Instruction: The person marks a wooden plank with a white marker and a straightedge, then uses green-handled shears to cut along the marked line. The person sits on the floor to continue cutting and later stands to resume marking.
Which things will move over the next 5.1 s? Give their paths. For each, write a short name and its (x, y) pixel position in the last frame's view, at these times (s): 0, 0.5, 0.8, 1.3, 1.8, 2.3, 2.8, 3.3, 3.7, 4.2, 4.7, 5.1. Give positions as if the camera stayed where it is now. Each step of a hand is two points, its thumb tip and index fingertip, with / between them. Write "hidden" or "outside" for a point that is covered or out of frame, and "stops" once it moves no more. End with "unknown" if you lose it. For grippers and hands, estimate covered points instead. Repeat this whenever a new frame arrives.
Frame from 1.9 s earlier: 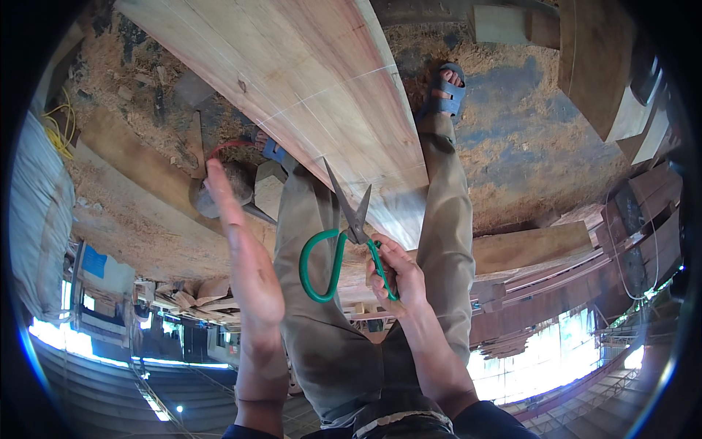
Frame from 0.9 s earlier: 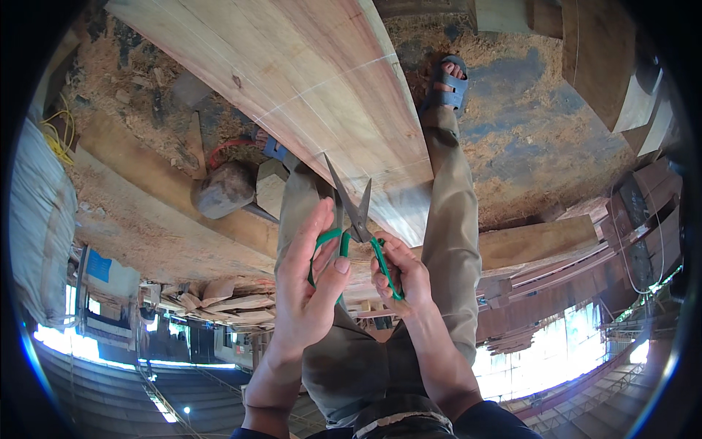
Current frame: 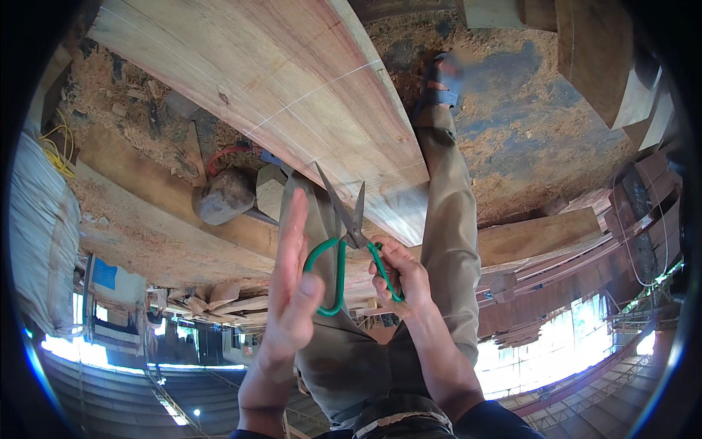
green-handled shears: (355, 235) (353, 239) (353, 238) (353, 239) (355, 239) (352, 235) (362, 232) (377, 215) (351, 197) (300, 203) (303, 205) (308, 205)
left hand: (325, 272)/(289, 197) (333, 279)/(307, 227) (331, 279)/(309, 229) (328, 276)/(311, 228) (330, 267)/(325, 229) (329, 269)/(321, 230) (352, 265)/(335, 221) (345, 250)/(341, 212) (289, 246)/(304, 206) (285, 263)/(314, 213) (315, 266)/(337, 211) (323, 266)/(342, 209)
right hand: (389, 247)/(375, 238) (388, 253)/(374, 242) (390, 254)/(375, 244) (389, 254)/(375, 244) (386, 251)/(374, 243) (382, 250)/(369, 240) (397, 246)/(383, 234) (430, 220)/(415, 210) (425, 180)/(410, 176) (314, 175)/(316, 176) (288, 198)/(293, 195) (289, 196)/(298, 189)

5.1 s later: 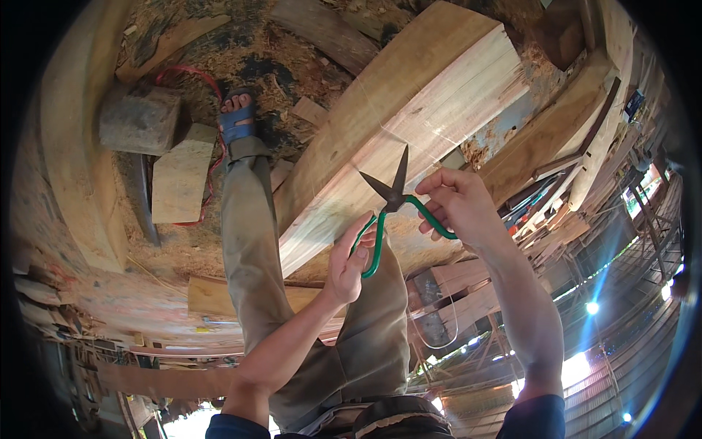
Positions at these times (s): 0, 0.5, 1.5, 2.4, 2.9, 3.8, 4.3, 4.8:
green-handled shears: (394, 200) (399, 205) (396, 226) (392, 227) (388, 229) (390, 222) (398, 210) (399, 211)
left hand: (363, 247)/(367, 213) (381, 249)/(378, 215) (379, 204)/(384, 214) (376, 204)/(381, 214) (376, 201)/(380, 219) (377, 196)/(378, 217) (378, 187)/(387, 208) (380, 188)/(390, 207)
right hand: (435, 194)/(420, 191) (439, 197)/(428, 191) (424, 246)/(418, 226) (419, 248)/(415, 227) (416, 247)/(413, 228) (407, 250)/(429, 219) (428, 229)/(432, 202) (429, 226)/(445, 190)

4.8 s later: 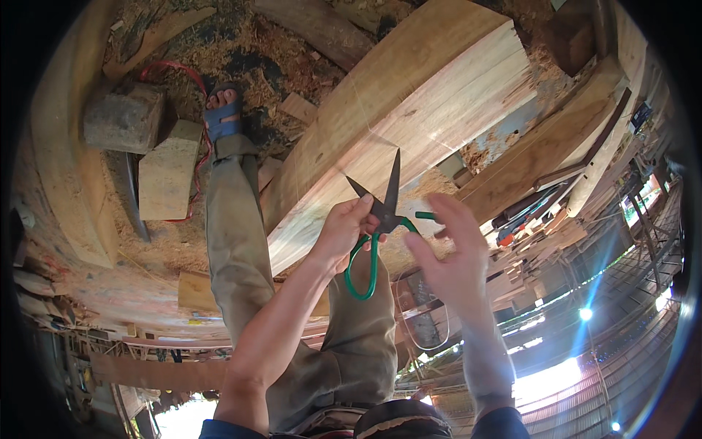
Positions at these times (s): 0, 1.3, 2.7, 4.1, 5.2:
green-handled shears: (387, 221) (334, 242) (325, 243) (344, 230) (375, 207)
left hand: (367, 194)/(378, 216) (340, 229)/(326, 236) (339, 227)/(322, 236) (353, 218)/(344, 229) (357, 189)/(361, 200)
right hand: (417, 242)/(437, 202) (341, 234)/(334, 234) (319, 236)/(322, 236) (345, 229)/(346, 229) (384, 195)/(381, 201)

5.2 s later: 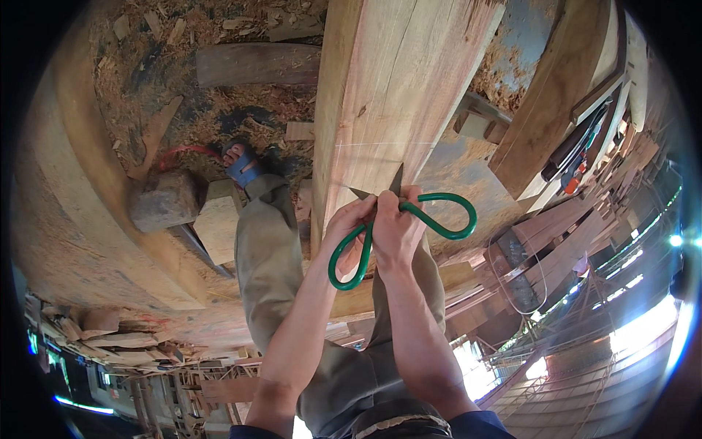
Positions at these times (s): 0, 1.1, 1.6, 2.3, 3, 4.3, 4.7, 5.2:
green-handled shears: (387, 209) (385, 220) (367, 242) (373, 227) (369, 207) (346, 222) (355, 237) (371, 237)
left hand: (365, 196)/(373, 205) (367, 210)/(375, 225) (367, 221)/(360, 239) (370, 208)/(364, 231) (349, 189)/(361, 202) (339, 201)/(355, 209) (343, 219)/(366, 225) (341, 229)/(358, 231)
right hand: (390, 195)/(392, 200) (384, 210)/(387, 206) (371, 236)/(366, 237) (380, 224)/(375, 224) (369, 193)/(379, 192) (334, 231)/(334, 196) (359, 247)/(338, 222) (373, 244)/(351, 223)

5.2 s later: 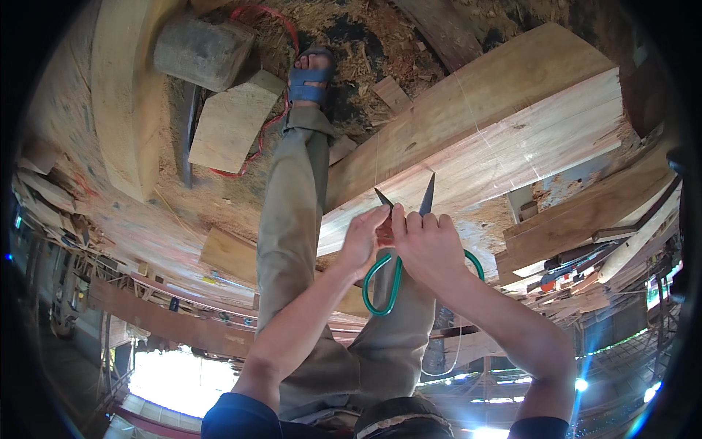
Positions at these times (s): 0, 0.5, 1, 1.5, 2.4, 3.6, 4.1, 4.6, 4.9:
green-handled shears: (411, 230) (409, 228) (409, 227) (414, 229) (430, 229) (499, 294) (506, 268) (517, 276) (532, 267)
left hand: (383, 205)/(398, 217) (389, 203)/(399, 218) (388, 203)/(399, 215) (386, 200)/(398, 213) (381, 145)/(385, 151) (421, 155)/(370, 113) (417, 169)/(375, 116) (428, 180)/(384, 121) (432, 183)/(386, 123)
right hand: (409, 238)/(403, 205) (409, 237)/(403, 206) (408, 235)/(402, 203) (411, 236)/(406, 202) (429, 221)/(428, 222) (501, 299)/(499, 291) (506, 277)/(501, 266) (517, 278)/(514, 272) (529, 268)/(525, 263)

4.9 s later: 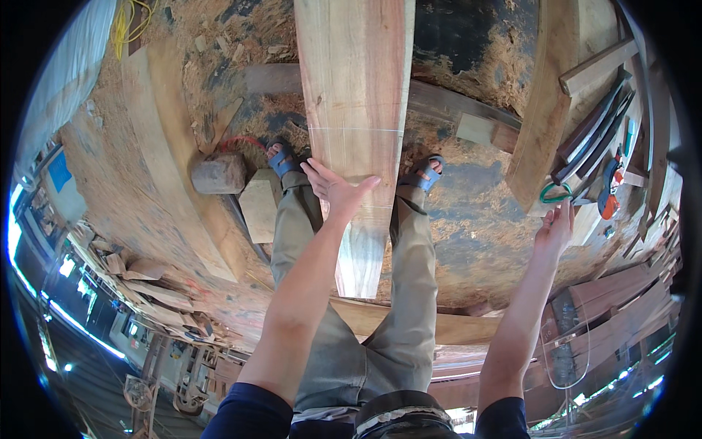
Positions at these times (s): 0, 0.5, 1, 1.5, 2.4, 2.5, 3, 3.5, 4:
left hand: (376, 179)/(307, 161) (320, 174)/(269, 148) (272, 128)/(226, 83) (158, 178)/(113, 169) (186, 276)/(145, 267) (203, 264)/(162, 249) (303, 181)/(283, 151) (347, 186)/(336, 154) (360, 191)/(354, 157)
right hand: (567, 201)/(567, 199) (464, 192)/(471, 182) (352, 201)/(340, 176) (366, 395)/(344, 371) (491, 194)/(476, 180) (474, 187)/(465, 171) (424, 174)/(437, 152) (402, 183)/(414, 159) (380, 187)/(389, 158)

